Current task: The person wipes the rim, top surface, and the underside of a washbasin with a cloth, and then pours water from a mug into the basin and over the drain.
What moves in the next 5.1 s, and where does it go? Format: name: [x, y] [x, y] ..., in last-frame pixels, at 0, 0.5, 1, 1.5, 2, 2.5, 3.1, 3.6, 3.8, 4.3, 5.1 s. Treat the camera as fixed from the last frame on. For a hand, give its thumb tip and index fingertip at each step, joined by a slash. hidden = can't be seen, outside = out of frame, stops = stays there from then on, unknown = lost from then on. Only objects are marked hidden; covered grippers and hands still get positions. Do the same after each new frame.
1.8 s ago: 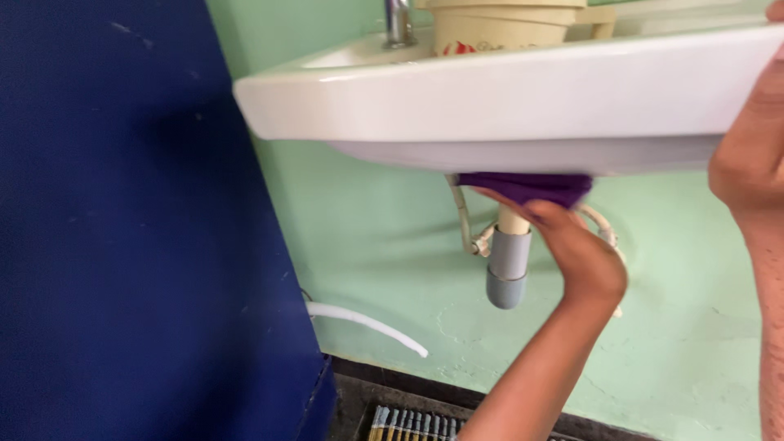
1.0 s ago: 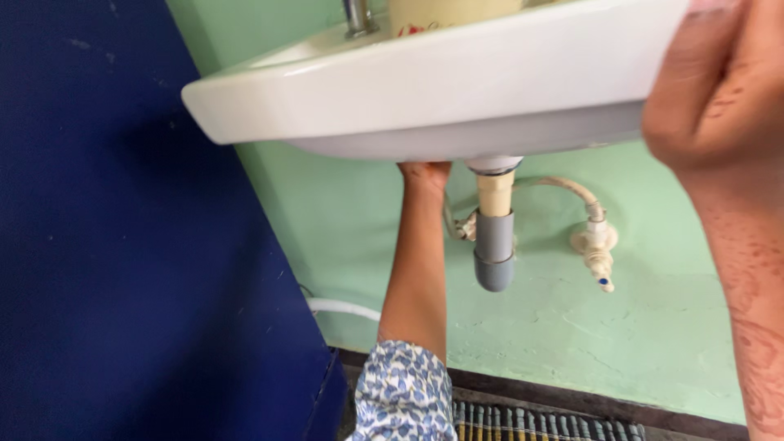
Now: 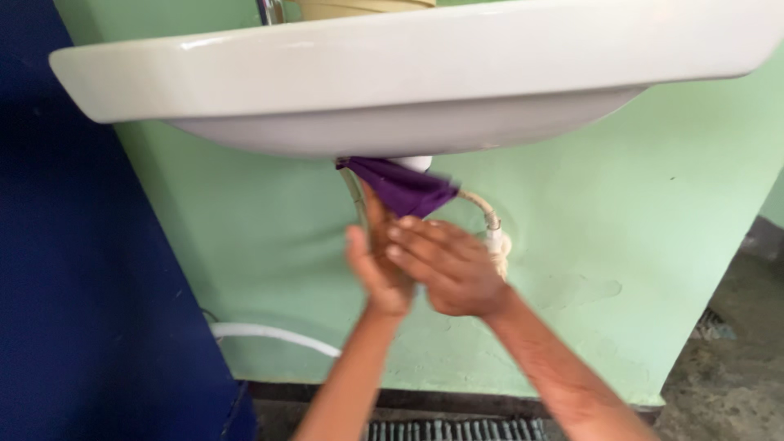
purple cloth: [404, 187] [405, 170] [362, 95] [489, 60] [328, 67] [296, 90] [323, 83] [349, 89] [323, 85] [375, 90] [377, 79]
left hand: [348, 227]/[371, 172] [302, 192]/[357, 146] [202, 98]/outside [233, 41]/outside outside outside [237, 307]/[268, 263] [203, 310]/[236, 259] [204, 309]/[243, 259] [213, 305]/[251, 256] [203, 304]/[238, 254]
right hand: [421, 254]/[398, 243] [380, 217]/[380, 187] [357, 124]/[315, 104] [435, 95]/[525, 72] [279, 114]/[271, 65] [313, 121]/[286, 91] [359, 122]/[340, 101] [383, 128]/[380, 107] [367, 116]/[356, 96] [377, 101]/[372, 86] [395, 115]/[395, 106]

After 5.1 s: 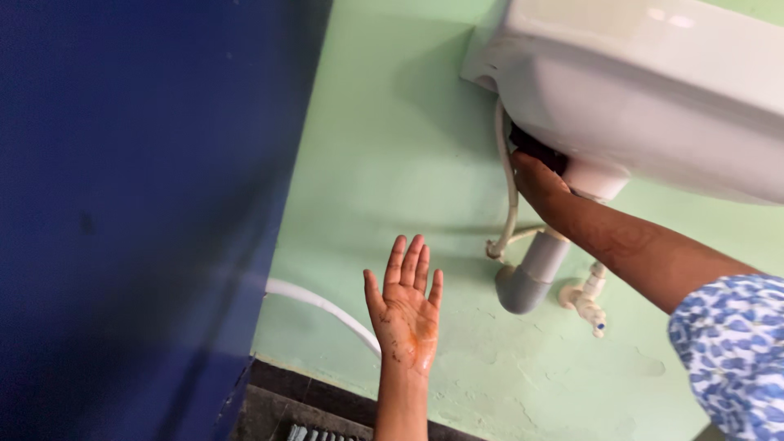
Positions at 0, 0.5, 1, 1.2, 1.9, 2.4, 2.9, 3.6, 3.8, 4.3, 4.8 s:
purple cloth: [538, 148] [614, 310] [647, 430] outside [566, 188] [618, 246] [574, 220] [605, 217] [589, 212] [580, 202] [589, 217]
left hand: [366, 269]/[402, 237] [436, 324]/[455, 302] [631, 419]/[614, 393] [667, 429]/[653, 395] [762, 109]/outside [752, 106]/[764, 33] [669, 81]/[601, 85] [657, 121]/[610, 75] [660, 128]/[629, 73] [705, 133]/[726, 55] [751, 133]/[778, 47]
right hand: [541, 180]/[540, 174] [626, 302]/[617, 281] [704, 408]/[660, 391] [651, 437]/[633, 395] [600, 177]/[584, 167] [632, 241]/[621, 236] [580, 226]/[580, 207] [601, 231]/[610, 199] [584, 212]/[591, 188] [582, 209]/[589, 188] [594, 241]/[604, 188]

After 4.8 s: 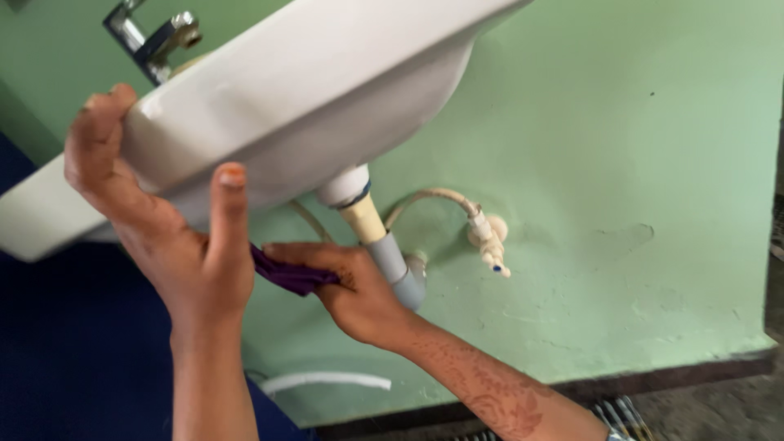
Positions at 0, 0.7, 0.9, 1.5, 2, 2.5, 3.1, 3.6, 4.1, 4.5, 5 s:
purple cloth: [293, 274] [384, 137] [249, 237] [307, 183] [311, 178] [301, 179] [233, 207] [122, 254] [291, 256] [401, 102] [234, 174]
left hand: [240, 177]/[119, 138] [225, 283]/[182, 249] [226, 309]/[195, 273] [295, 173]/[307, 162] [300, 171]/[315, 159] [287, 173]/[299, 163] [195, 211]/[210, 199] [88, 295]/[119, 260] [235, 274]/[247, 243] [43, 226]/outside outside
right hand: [329, 276]/[284, 238] [343, 175]/[355, 131] [260, 273]/[209, 258] [221, 87]/[270, 78] [217, 54]/[281, 82] [173, 72]/[251, 76] [169, 89]/[195, 50] [173, 98]/[211, 61] [304, 278]/[319, 212] [402, 114]/[409, 64] [235, 215]/[214, 209]

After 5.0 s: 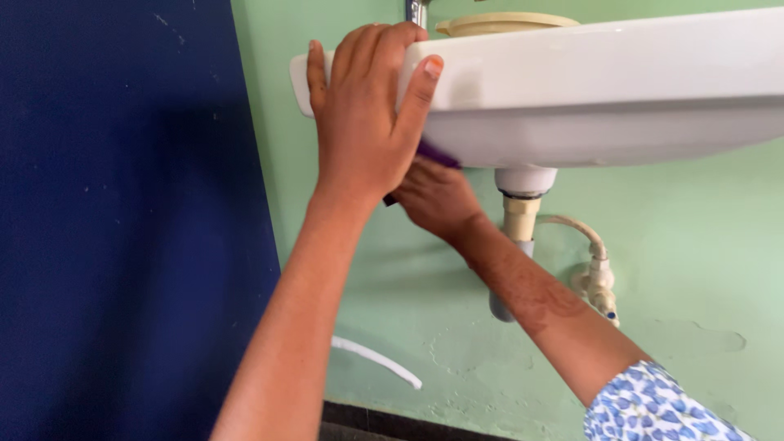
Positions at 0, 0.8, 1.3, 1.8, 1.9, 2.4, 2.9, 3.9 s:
purple cloth: [429, 158] [525, 194] [741, 172] [635, 158] [716, 157] [685, 192] [561, 246] [516, 428]
left hand: [433, 65]/[417, 37] [426, 79]/[415, 52] [416, 82]/[397, 60] [404, 84]/[393, 67] [405, 83]/[394, 66] [412, 90]/[399, 73] [403, 115]/[393, 88] [498, 418]/[509, 385]
right hand: [410, 190]/[395, 177] [528, 216]/[501, 198] [687, 179]/[748, 145] [586, 181]/[582, 145] [646, 173]/[677, 139] [682, 160]/[660, 142] [628, 232]/[590, 218] outside/[533, 406]

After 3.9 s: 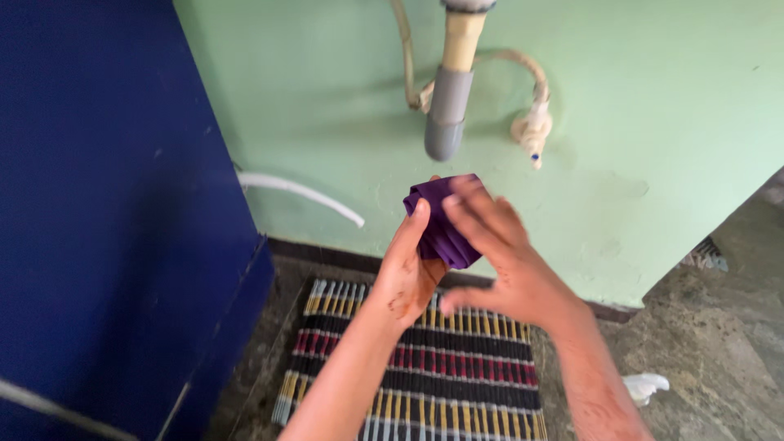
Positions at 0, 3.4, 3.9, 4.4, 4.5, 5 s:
purple cloth: [443, 220] hidden outside outside outside outside
left hand: [425, 209]/[443, 185] outside outside unknown
right hand: [449, 291]/[462, 198] outside outside outside outside outside

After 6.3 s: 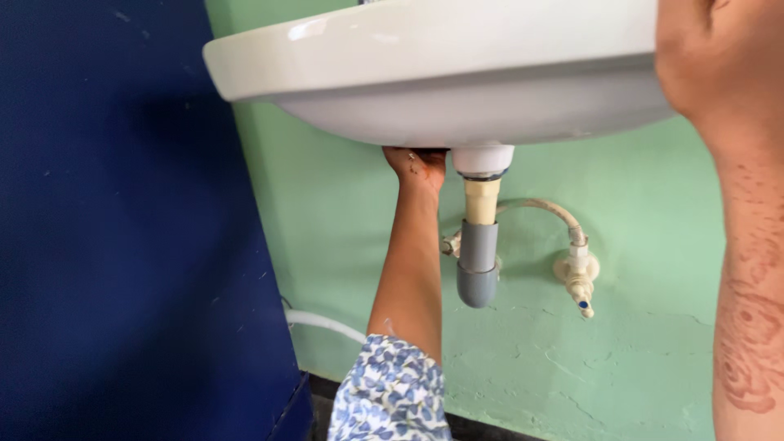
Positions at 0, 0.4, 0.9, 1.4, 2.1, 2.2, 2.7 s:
purple cloth: [429, 151] [397, 154] [397, 122] [300, 122] [427, 272] [500, 278] [753, 13]
left hand: [376, 132]/[394, 118] [357, 143]/[377, 126] [408, 125]/[336, 117] [299, 112]/[294, 104] [395, 254]/[399, 188] [429, 265]/[442, 186] [411, 145]/[379, 7]
right hand: outside/[695, 55] outside/[701, 52] outside/[715, 36] outside/[707, 30] [522, 344]/[506, 246] [508, 328]/[504, 230] [684, 61]/outside

